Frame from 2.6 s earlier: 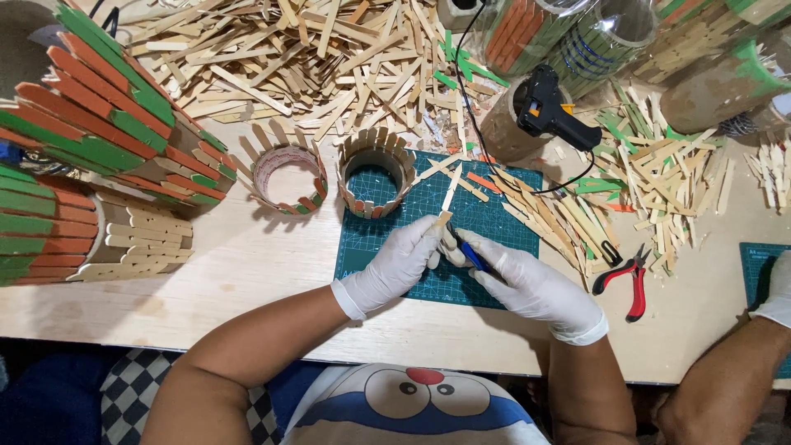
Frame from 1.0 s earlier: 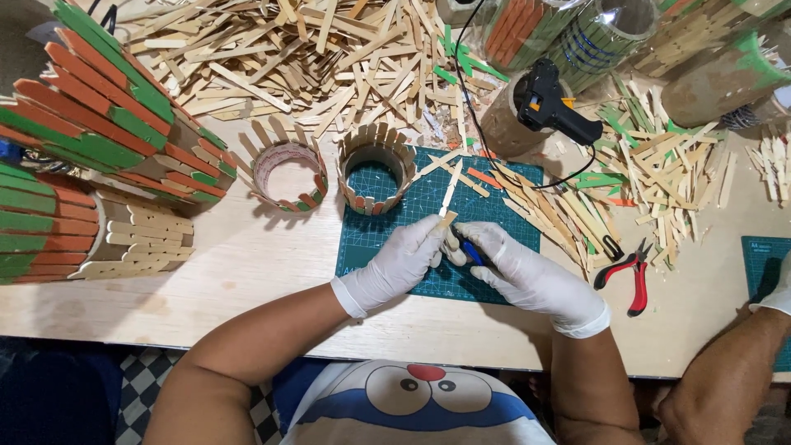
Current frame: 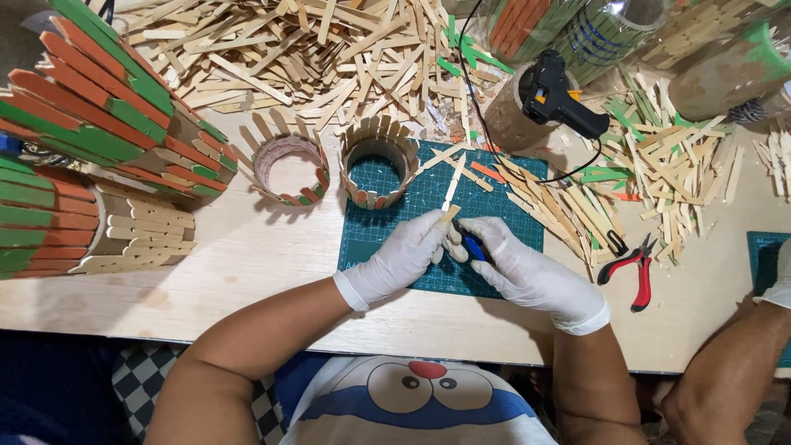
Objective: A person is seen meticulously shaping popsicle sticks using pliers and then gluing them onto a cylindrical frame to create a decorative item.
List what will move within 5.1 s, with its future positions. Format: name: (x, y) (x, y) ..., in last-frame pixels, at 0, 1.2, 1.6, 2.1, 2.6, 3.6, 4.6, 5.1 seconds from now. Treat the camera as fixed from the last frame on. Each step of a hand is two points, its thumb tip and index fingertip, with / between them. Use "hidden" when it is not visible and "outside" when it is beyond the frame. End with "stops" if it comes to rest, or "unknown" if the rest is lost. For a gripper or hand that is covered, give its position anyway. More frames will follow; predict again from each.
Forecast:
blue-handled cutting pliers: (471, 245) (466, 231) stops
left hand: (446, 222)/(457, 238) (447, 212)/(462, 221) (448, 213)/(462, 220) (447, 213)/(463, 218) (446, 213)/(460, 227) stops
right hand: (471, 264)/(458, 224) (469, 241)/(451, 215) (469, 241)/(453, 214) (467, 242)/(454, 212) (470, 236)/(455, 212) (467, 242)/(454, 211) stops

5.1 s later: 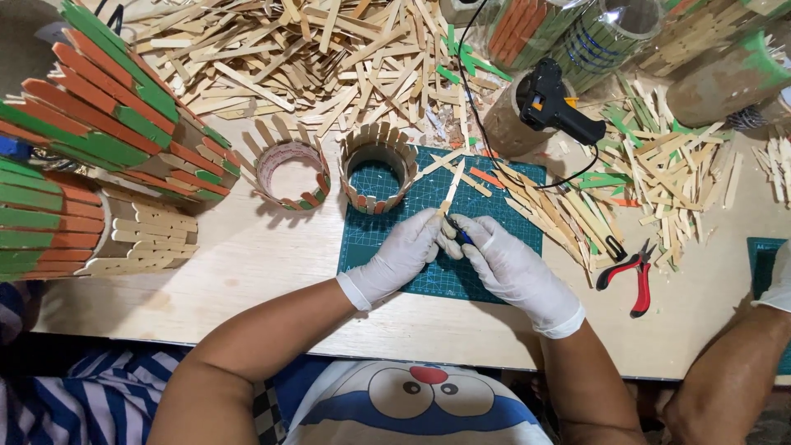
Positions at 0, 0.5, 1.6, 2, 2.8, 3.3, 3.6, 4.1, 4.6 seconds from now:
popsicle stick painted green on one side: (441, 210) (440, 209) (436, 203) (435, 205) (437, 207) (436, 207) (435, 206) (437, 208) (435, 240)
left hand: (444, 216)/(454, 233) (441, 214)/(451, 227) (438, 211)/(452, 223) (436, 211)/(447, 230) (435, 212)/(447, 231) (434, 213)/(444, 233) (434, 214)/(443, 232) (434, 212)/(443, 231) (437, 210)/(450, 201)
right hand: (461, 247)/(453, 216) (460, 244)/(448, 221) (458, 238)/(446, 217) (454, 236)/(446, 219) (449, 236)/(450, 221) (446, 236)/(449, 223) (444, 234)/(447, 222) (454, 241)/(449, 219) (467, 239)/(459, 226)

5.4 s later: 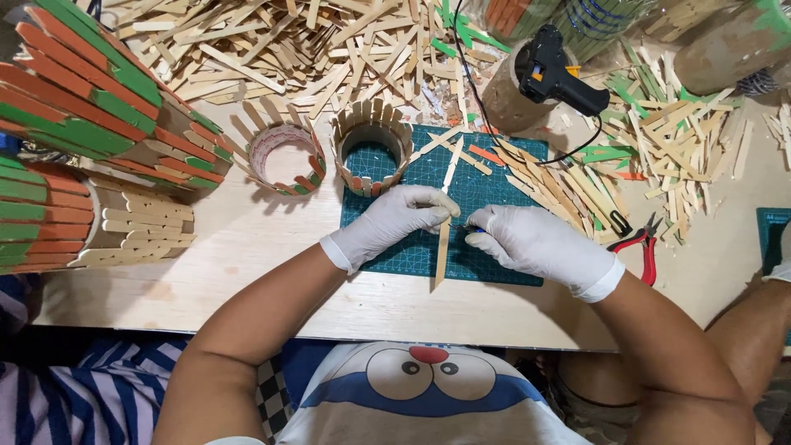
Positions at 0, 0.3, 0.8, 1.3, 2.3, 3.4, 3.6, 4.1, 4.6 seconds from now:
blue-handled cutting pliers: (476, 227) (468, 224) (483, 226) (505, 230) (507, 210) (492, 214) (516, 206) (494, 207) (492, 207)
popsicle stick painted green on one side: (442, 246) (441, 241) (451, 239) (484, 201) (471, 178) (446, 175) (460, 166) (444, 177) (443, 174)
left hand: (449, 210)/(458, 208) (449, 208)/(453, 207) (449, 209)/(453, 207) (454, 228)/(459, 220) (456, 214)/(456, 219) (470, 192)/(461, 177) (493, 176)/(484, 159) (468, 177)/(459, 168) (470, 177)/(462, 168)
right hand: (469, 240)/(476, 234) (462, 236)/(476, 226) (470, 247)/(479, 221) (490, 242)/(476, 190) (494, 222)/(478, 182) (478, 225)/(471, 214) (492, 215)/(490, 204) (478, 210)/(472, 204) (478, 209)/(475, 204)

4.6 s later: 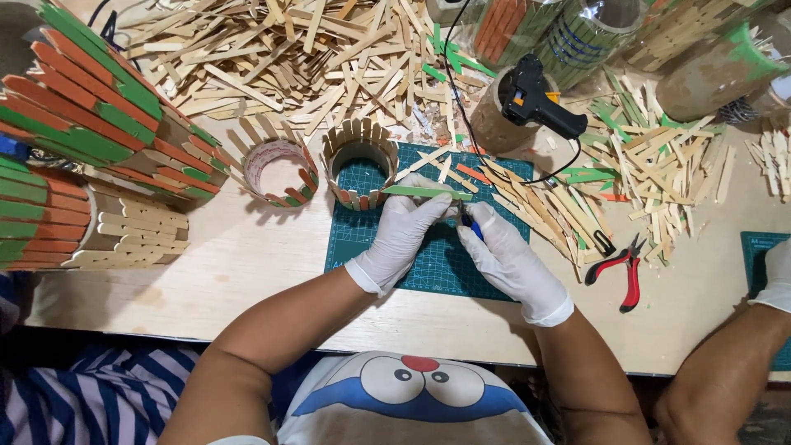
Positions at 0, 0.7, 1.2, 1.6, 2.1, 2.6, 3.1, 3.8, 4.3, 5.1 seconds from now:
popsicle stick painted green on one side: (426, 192) (428, 192) (426, 192) (431, 201) (430, 200) (429, 200) (429, 199) (427, 207) (427, 207) (419, 207)
left hand: (451, 195)/(445, 186) (453, 192)/(445, 188) (451, 192)/(441, 187) (457, 200)/(445, 196) (458, 200)/(446, 196) (456, 199)/(446, 194) (453, 198)/(443, 195) (457, 203)/(446, 201) (455, 202)/(444, 202) (451, 202)/(437, 204)
right hand: (458, 225)/(456, 221) (462, 224)/(463, 217) (454, 225)/(459, 213) (457, 221)/(459, 210) (459, 218)/(459, 209) (460, 218)/(461, 214) (460, 215)/(458, 212) (460, 215)/(461, 218) (456, 213)/(455, 217) (443, 209)/(444, 215)

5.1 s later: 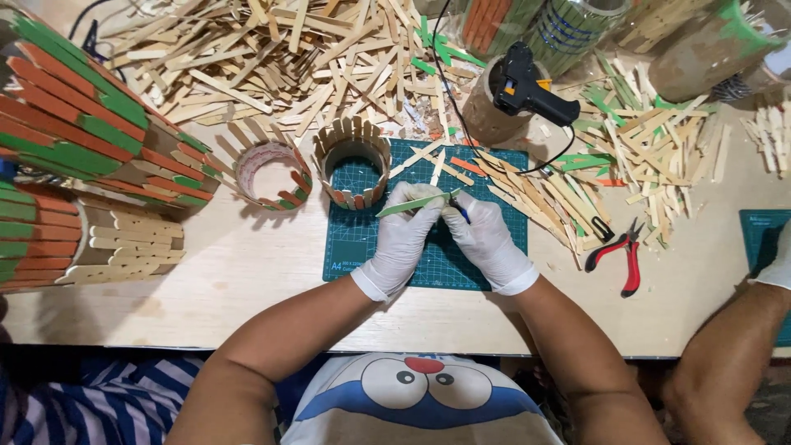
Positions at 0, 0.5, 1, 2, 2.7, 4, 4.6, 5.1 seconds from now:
blue-handled cutting pliers: (461, 210) (472, 210) (466, 214) (461, 230) (495, 291) (515, 370) (484, 310) (474, 250)
popsicle stick painted green on one side: (414, 204) (408, 192) (441, 186) (444, 195) (433, 181) (383, 273) (428, 233) (438, 203)
left hand: (446, 197)/(433, 200) (442, 195)/(431, 189) (438, 216)/(439, 212) (436, 220)/(436, 242) (417, 204)/(431, 222) (374, 303)/(385, 309) (415, 262)/(419, 278) (428, 225)/(426, 239)
right hand: (438, 204)/(441, 211) (448, 221)/(456, 204) (451, 224)/(446, 190) (444, 240)/(431, 205) (493, 305)/(477, 268) (499, 355)/(501, 346) (475, 319)/(459, 301) (471, 274)/(450, 247)

